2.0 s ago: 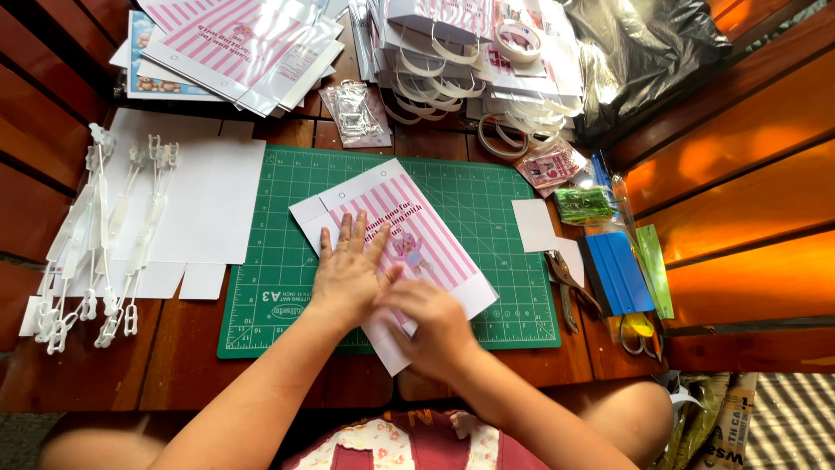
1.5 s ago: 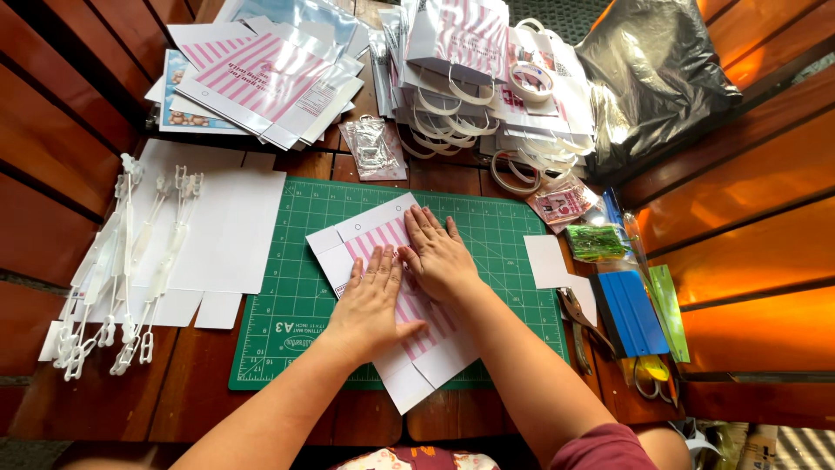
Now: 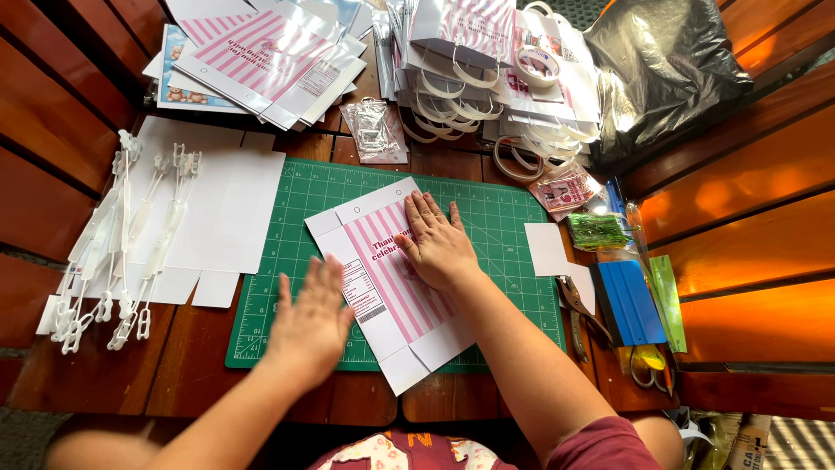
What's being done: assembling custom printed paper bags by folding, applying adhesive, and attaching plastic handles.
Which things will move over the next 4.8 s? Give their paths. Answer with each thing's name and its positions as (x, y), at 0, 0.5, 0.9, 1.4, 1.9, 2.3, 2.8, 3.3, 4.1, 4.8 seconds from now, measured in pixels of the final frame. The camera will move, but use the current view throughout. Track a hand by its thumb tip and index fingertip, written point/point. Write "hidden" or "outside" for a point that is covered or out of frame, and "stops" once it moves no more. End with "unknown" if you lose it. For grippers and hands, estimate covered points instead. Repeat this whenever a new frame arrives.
left hand: (355, 312)/(340, 267) (382, 330)/(323, 259) (349, 253)/(290, 210) (377, 313)/(329, 248) (390, 353)/(338, 270) (387, 347)/(337, 265) (389, 343)/(339, 266) (433, 240)/(438, 209) (425, 273)/(421, 225) (410, 279)/(391, 229)
right hand: (395, 238)/(406, 201) (394, 237)/(407, 200) (392, 240)/(405, 202) (393, 238)/(405, 202) (435, 322)/(439, 276) (397, 225)/(413, 189) (464, 310)/(477, 268) stops

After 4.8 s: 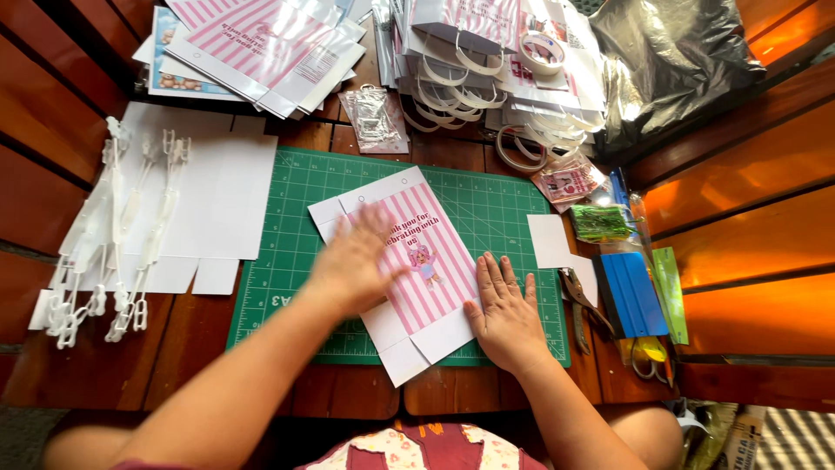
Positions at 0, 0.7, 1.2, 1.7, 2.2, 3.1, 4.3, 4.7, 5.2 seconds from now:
pink striped paper bag: (397, 269) (402, 271) (395, 270) (406, 260) (436, 259) (396, 264) stops
left hand: (412, 270)/(392, 219) (392, 299)/(345, 245) (363, 242)/(335, 230) (344, 218)/(331, 193) (438, 239)/(375, 230) (371, 261)/(379, 226) (411, 303)/(377, 233) (405, 307)/(373, 240) (403, 309)/(375, 242)
right hand: (466, 305)/(479, 263) (473, 296)/(482, 262) (447, 267)/(458, 250) (438, 272)/(450, 244) (460, 285)/(493, 252) (408, 294)/(425, 245) (406, 230)/(419, 194) (419, 310)/(430, 264) (406, 211)/(422, 178)

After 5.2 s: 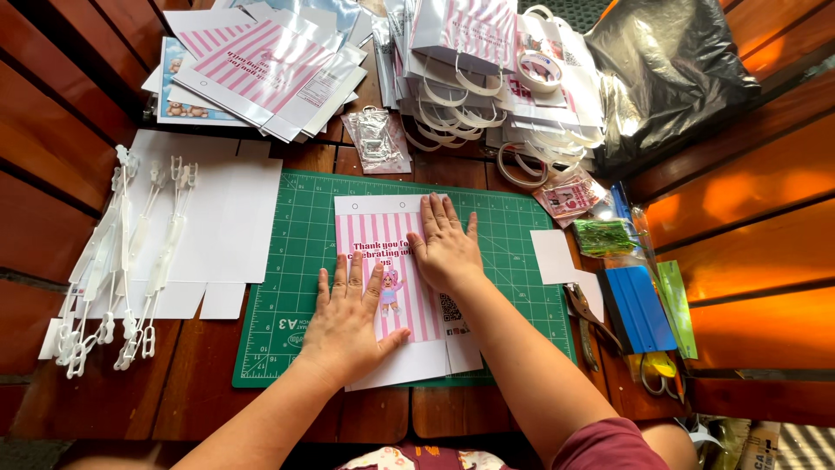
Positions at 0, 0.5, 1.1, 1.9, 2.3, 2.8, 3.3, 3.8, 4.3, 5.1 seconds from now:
pink striped paper bag: (404, 286) (408, 283) (436, 285) (409, 259) (427, 276) (437, 264) (437, 253) (422, 266) stops
left hand: (409, 329)/(381, 263) (378, 268)/(339, 247) (387, 272)/(377, 238) (372, 260)/(365, 262) (407, 272)/(388, 251) (358, 291)/(344, 286) (385, 263)/(364, 254) (346, 342)/(380, 274) (378, 350)/(384, 282) (366, 327)/(356, 334)
right hand: (409, 231)/(424, 198) (459, 267)/(469, 251) (480, 271)/(484, 253) (517, 256)/(494, 245) (564, 321)/(556, 316) (526, 297)/(535, 277) (495, 296)/(502, 273) (474, 352)/(468, 285) (465, 349)/(466, 291) (464, 325)/(476, 334)

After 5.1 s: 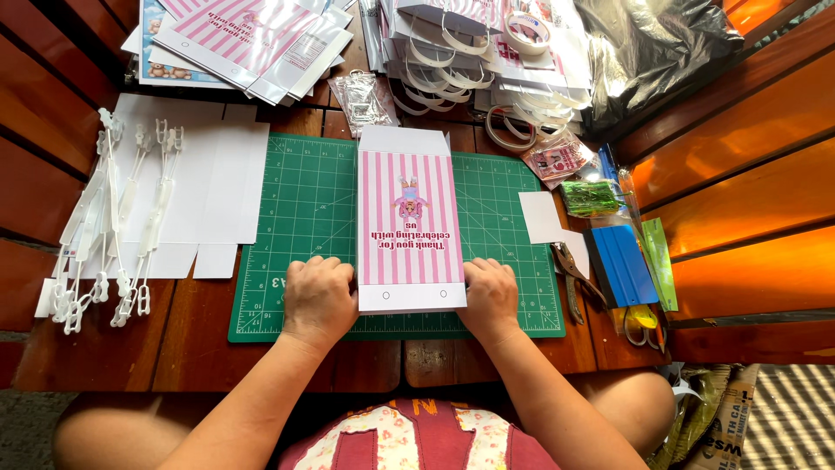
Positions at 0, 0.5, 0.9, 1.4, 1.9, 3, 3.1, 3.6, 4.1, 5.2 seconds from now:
pink striped paper bag: (410, 222) (410, 222) (408, 222) (409, 225) (413, 227) (413, 224) (415, 225) (415, 223) (417, 214) (408, 201)
left hand: (357, 286)/(347, 292) (350, 286)/(349, 297) (353, 293)/(351, 298) (359, 292)/(353, 308) (368, 284)/(352, 296) (372, 289)/(385, 247) (366, 298)/(385, 246) (373, 337)/(376, 235) (392, 290)/(366, 215) (385, 256)/(354, 235)
right hand: (453, 283)/(464, 292) (450, 287)/(464, 299) (447, 291)/(461, 300) (448, 289)/(468, 302) (457, 285)/(467, 294) (454, 284)/(453, 243) (460, 293)/(459, 243) (462, 316)/(465, 239) (455, 287)/(470, 235) (469, 277)/(489, 222)

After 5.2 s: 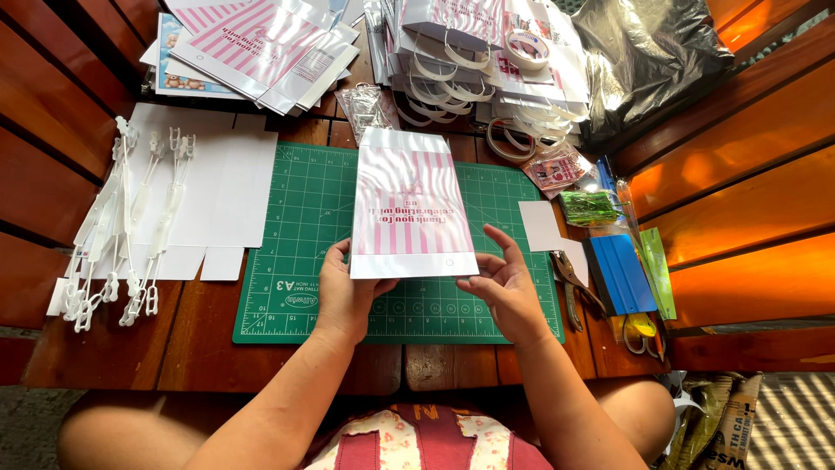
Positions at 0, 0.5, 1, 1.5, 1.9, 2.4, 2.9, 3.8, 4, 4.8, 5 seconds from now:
pink striped paper bag: (411, 206) (413, 210) (427, 210) (434, 186) (442, 168) (440, 163) (429, 170) (440, 192) (436, 192) (421, 223) (422, 226)
left hand: (388, 260)/(359, 239) (387, 262)/(360, 248) (460, 275)/(452, 284) (453, 228)/(466, 225) (448, 195)/(473, 193) (441, 195)/(463, 188) (449, 192)/(453, 194) (376, 214)/(376, 214) (371, 223)/(368, 229) (369, 305)/(361, 305) (357, 295)/(353, 275)
right hand: (470, 280)/(490, 228) (451, 276)/(470, 241) (473, 269)/(484, 230) (496, 233)/(496, 231) (505, 192)/(504, 195) (497, 184)/(496, 185) (483, 189)/(482, 183) (449, 215)/(454, 231) (445, 215)/(448, 232) (463, 332)/(453, 336) (506, 296)/(493, 287)

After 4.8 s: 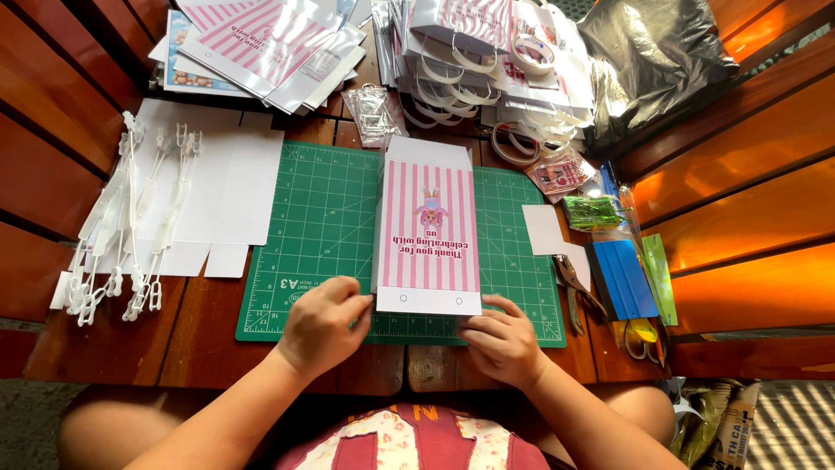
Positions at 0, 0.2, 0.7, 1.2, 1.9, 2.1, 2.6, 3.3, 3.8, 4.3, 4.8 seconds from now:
left hand: (372, 304)/(365, 305) (362, 295)/(357, 274) (392, 317)/(386, 241) (395, 312)/(403, 234) (388, 270)/(411, 246) (377, 270)/(399, 239) (423, 298)/(441, 287) (385, 287)/(409, 272) (372, 295)/(387, 278) (385, 271)/(375, 236) (375, 270)/(368, 232)
right hand: (467, 333)/(457, 337) (509, 298)/(496, 290) (463, 314)/(466, 247) (452, 307)/(456, 253) (463, 278)/(447, 279) (465, 277)/(446, 278) (443, 293)/(437, 295) (468, 286)/(466, 295) (461, 303)/(461, 298) (471, 268)/(479, 238) (459, 270)/(467, 237)

